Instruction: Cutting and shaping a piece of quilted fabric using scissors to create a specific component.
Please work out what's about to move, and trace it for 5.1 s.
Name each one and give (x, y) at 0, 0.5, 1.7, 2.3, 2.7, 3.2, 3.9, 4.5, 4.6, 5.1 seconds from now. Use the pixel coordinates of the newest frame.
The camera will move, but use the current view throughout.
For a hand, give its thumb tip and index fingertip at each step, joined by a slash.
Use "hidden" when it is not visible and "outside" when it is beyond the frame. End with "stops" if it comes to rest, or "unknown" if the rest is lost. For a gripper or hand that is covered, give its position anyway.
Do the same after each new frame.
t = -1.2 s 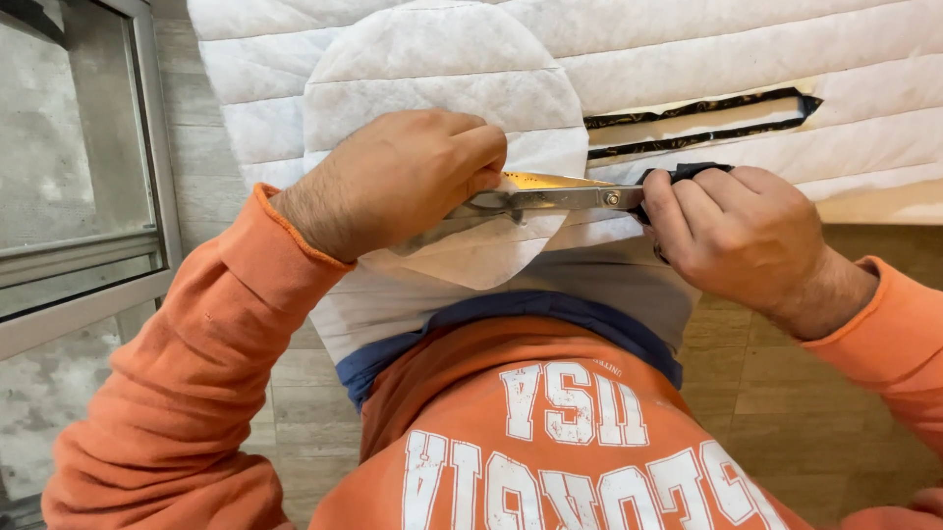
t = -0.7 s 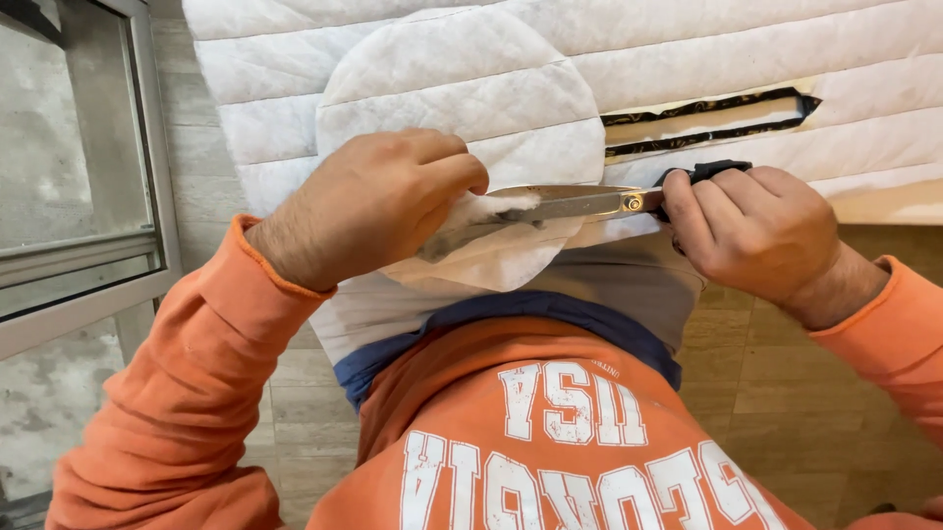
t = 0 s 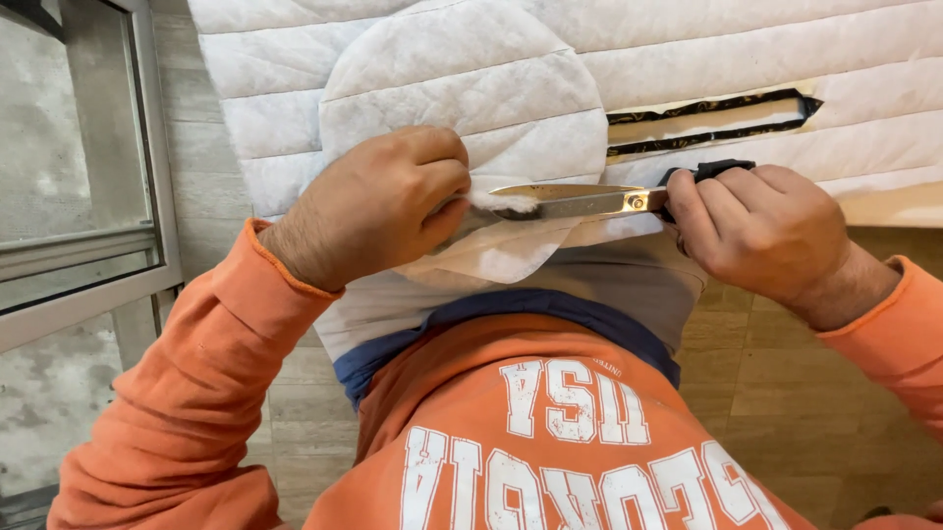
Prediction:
large black-handled scissors: (635, 202) (605, 199) (583, 192) (584, 196) (589, 190) (584, 189) (552, 180) stops
thin white batting strip: (498, 203) (496, 199) (481, 191) (455, 204) (450, 194) (448, 190) (441, 190) (449, 182) (451, 178) (456, 179)
left hand: (468, 188)/(447, 201) (461, 177)/(442, 192) (440, 177)/(437, 191) (385, 190)/(405, 210) (412, 205)/(381, 217) (399, 185)/(391, 207) (383, 181)/(378, 205) stops
right hand: (668, 198)/(686, 181) (639, 193)/(661, 174) (616, 179)/(637, 174) (606, 192)/(635, 176) (617, 191)/(637, 171) (606, 204)/(638, 172) (590, 158)/(613, 167) (595, 155)/(617, 165) (595, 155)/(607, 157) (599, 159)/(615, 169)

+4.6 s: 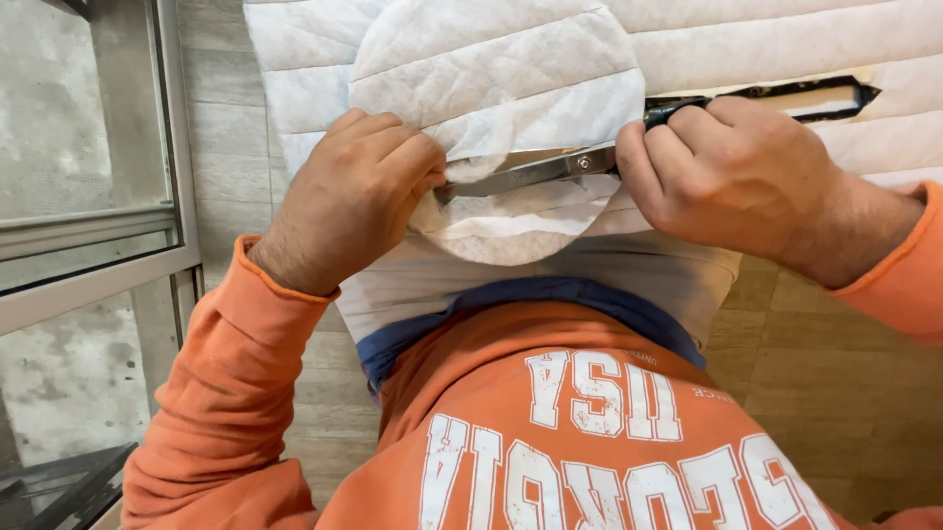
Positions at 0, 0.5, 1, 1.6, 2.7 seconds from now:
large black-handled scissors: (585, 162) (588, 166) (605, 178) (573, 172) (717, 194)
round white quilted fabric piece: (497, 119) (498, 123) (499, 121) (499, 128) (462, 133)
thin white batting strip: (491, 156) (496, 157) (492, 151) (495, 151) (118, 190)
left hand: (420, 162)/(420, 182) (419, 159)/(419, 181) (426, 156)/(424, 174) (426, 160)/(427, 177) (155, 230)/(154, 228)
right hand: (642, 136)/(653, 139) (645, 140)/(660, 151) (678, 176)/(691, 179) (666, 160)/(671, 176) (746, 203)/(748, 201)

